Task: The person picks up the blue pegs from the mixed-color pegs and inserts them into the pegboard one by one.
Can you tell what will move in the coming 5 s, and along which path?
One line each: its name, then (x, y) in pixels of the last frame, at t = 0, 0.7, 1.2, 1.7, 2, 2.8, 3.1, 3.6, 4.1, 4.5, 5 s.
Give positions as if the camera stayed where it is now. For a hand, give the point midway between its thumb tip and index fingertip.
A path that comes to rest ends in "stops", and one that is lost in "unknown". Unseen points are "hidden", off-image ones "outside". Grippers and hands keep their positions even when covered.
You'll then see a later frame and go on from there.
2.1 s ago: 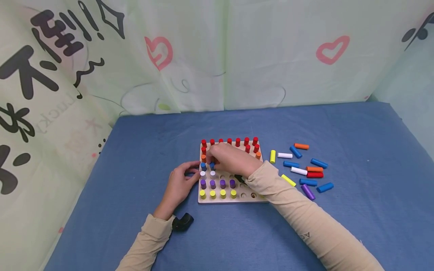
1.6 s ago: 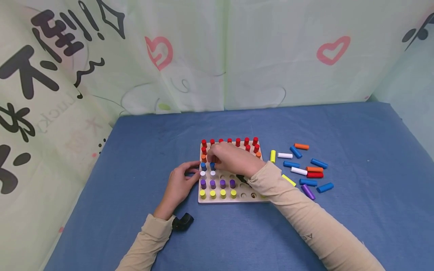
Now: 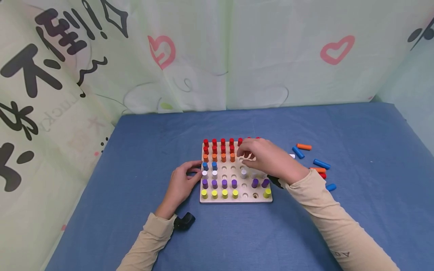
blue peg: hidden hidden hidden hidden hidden (290, 164) (289, 164) (290, 163) (286, 160) (281, 156) (277, 153)
right hand: (246, 161) (263, 160) (273, 161) (283, 163) (286, 163) (290, 165) (290, 165) (290, 164) (286, 161) (283, 158) (279, 156)

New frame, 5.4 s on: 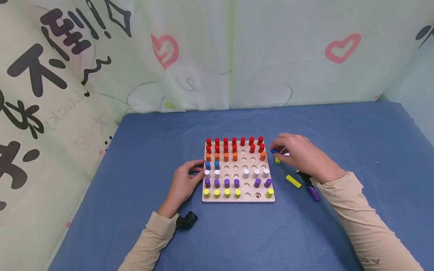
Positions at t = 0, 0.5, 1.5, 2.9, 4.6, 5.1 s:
blue peg: (275, 151) (266, 150) (253, 149) (237, 154) (225, 163) (226, 164)
right hand: (277, 155) (270, 153) (256, 153) (241, 157) (229, 164) (229, 165)

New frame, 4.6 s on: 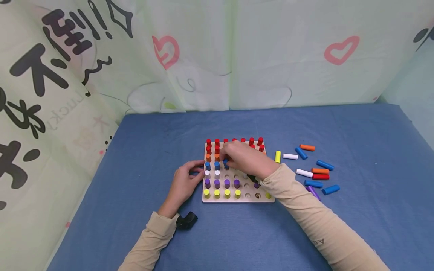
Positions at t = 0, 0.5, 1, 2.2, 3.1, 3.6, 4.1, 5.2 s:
right hand: (229, 164) (229, 165) (230, 166) (249, 158) (265, 159) (273, 158) (281, 157) (293, 156)

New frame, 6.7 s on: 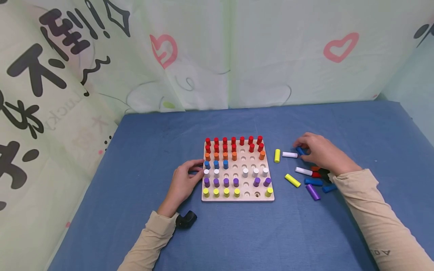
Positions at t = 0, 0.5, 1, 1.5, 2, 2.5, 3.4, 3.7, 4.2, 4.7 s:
blue peg: (300, 151) (303, 153) (301, 153) (301, 153) (299, 150) (295, 149) (285, 148) (281, 148) (274, 149) (265, 151)
right hand: (301, 153) (304, 154) (304, 154) (305, 154) (302, 153) (297, 151) (287, 150) (284, 150) (276, 152) (268, 153)

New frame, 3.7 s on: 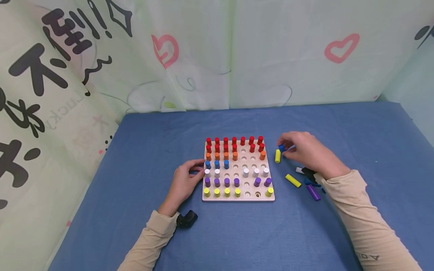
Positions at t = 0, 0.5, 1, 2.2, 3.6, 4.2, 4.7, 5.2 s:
blue peg: (281, 148) (275, 149) (265, 151) (250, 154) (238, 158) (235, 162) stops
right hand: (285, 150) (277, 152) (269, 153) (254, 155) (242, 160) (239, 163) stops

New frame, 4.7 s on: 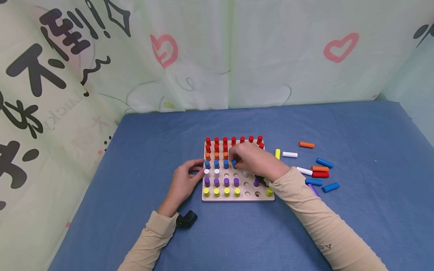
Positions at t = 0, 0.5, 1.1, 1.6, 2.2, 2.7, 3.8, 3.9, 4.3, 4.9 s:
right hand: (238, 165) (238, 164) (243, 162) (251, 163) (263, 163) (276, 164) (300, 172) (302, 173) (307, 177) (309, 180)

